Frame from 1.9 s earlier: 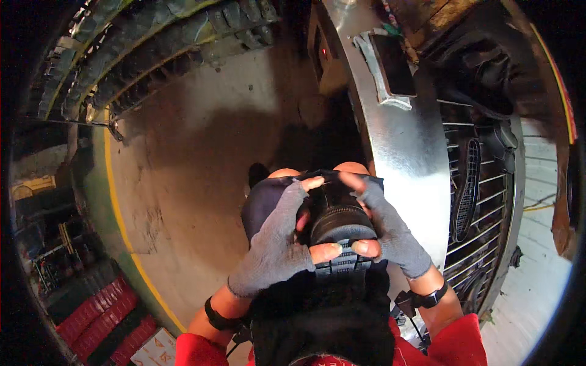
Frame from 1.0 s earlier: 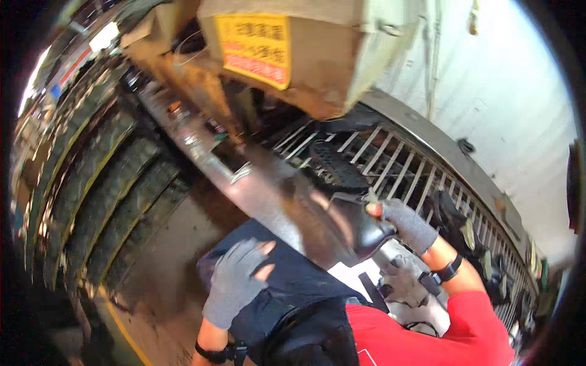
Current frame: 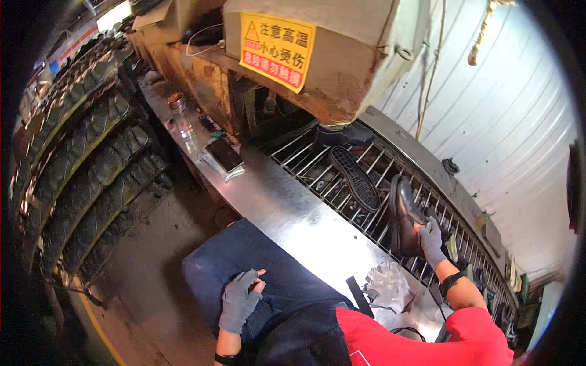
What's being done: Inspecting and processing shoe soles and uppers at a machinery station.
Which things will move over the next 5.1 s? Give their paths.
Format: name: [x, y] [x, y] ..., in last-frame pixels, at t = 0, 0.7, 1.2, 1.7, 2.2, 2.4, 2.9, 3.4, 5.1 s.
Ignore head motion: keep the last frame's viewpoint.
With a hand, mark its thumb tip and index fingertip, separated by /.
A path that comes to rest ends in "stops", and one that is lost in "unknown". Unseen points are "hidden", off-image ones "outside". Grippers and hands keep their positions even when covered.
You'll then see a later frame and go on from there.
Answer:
black leather shoe with sole: [405, 216] [396, 212] [377, 205] [377, 205] [377, 205] [377, 205] [377, 205] [377, 205] hidden
black rubber sole: [354, 178] [360, 175] [290, 247] [257, 273] [253, 275] [256, 272] [254, 272] stops
black leather shoe upper on a last: [341, 136] [341, 136] [341, 136] [333, 139] [325, 141] [322, 142] [359, 176] [361, 189] [286, 233]
black rubber sole: hidden hidden [278, 130] [286, 137] [300, 172] stops
left hand: [260, 284]/[259, 274] [273, 278]/[272, 267] [261, 260]/[250, 240] [251, 279]/[252, 277] [249, 281]/[249, 277] [253, 278]/[253, 274] [249, 278]/[251, 275] [244, 280]/[240, 272] [222, 232]/[216, 218]
right hand: [415, 225]/[422, 216] [372, 209]/[370, 189] [309, 204]/[296, 226] [310, 149]/[314, 147] [313, 153]/[314, 136] [331, 145]/[328, 126] [378, 201]/[368, 195] [375, 187]/[365, 190] [309, 205]/[288, 225]

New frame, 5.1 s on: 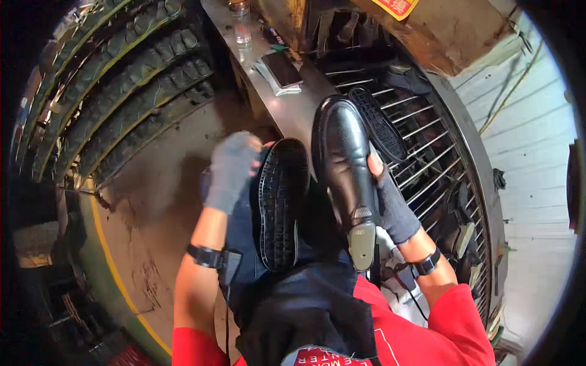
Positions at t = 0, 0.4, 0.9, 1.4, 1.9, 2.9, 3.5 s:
black rubber sole: [281, 205] [289, 208] [253, 206] [234, 141] [235, 148] [234, 197] [288, 143]
black leather shoe upper on a last: [348, 174] [374, 182] [368, 184] [288, 209] [285, 212] [234, 255] [287, 223]
left hand: [266, 148]/[264, 130] [281, 155]/[276, 138] [204, 140]/[245, 126] [203, 125]/[251, 111] [217, 139]/[256, 121] [183, 252]/[221, 183] [276, 219]/[273, 142]
right hand: [381, 153]/[345, 165] [400, 158]/[349, 175] [393, 164]/[338, 183] [320, 186]/[286, 203] [318, 200]/[287, 212] [283, 239]/[266, 203] [318, 164]/[315, 136]

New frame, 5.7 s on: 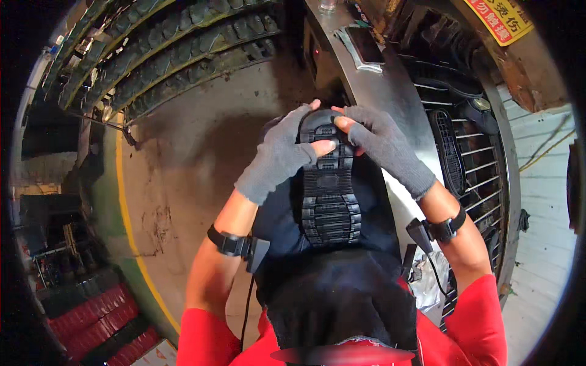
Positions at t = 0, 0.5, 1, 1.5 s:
black rubber sole: [330, 178] [339, 235] [342, 154] [337, 143]
black leather shoe upper on a last: hidden [329, 159] [332, 122] [328, 119]
left hand: [323, 150]/[313, 109] [324, 280]/[335, 248] [338, 164]/[324, 134] [334, 159]/[317, 119]
right hand: [343, 128]/[340, 118] [373, 273]/[370, 240] [351, 165]/[353, 144] [346, 153]/[340, 113]

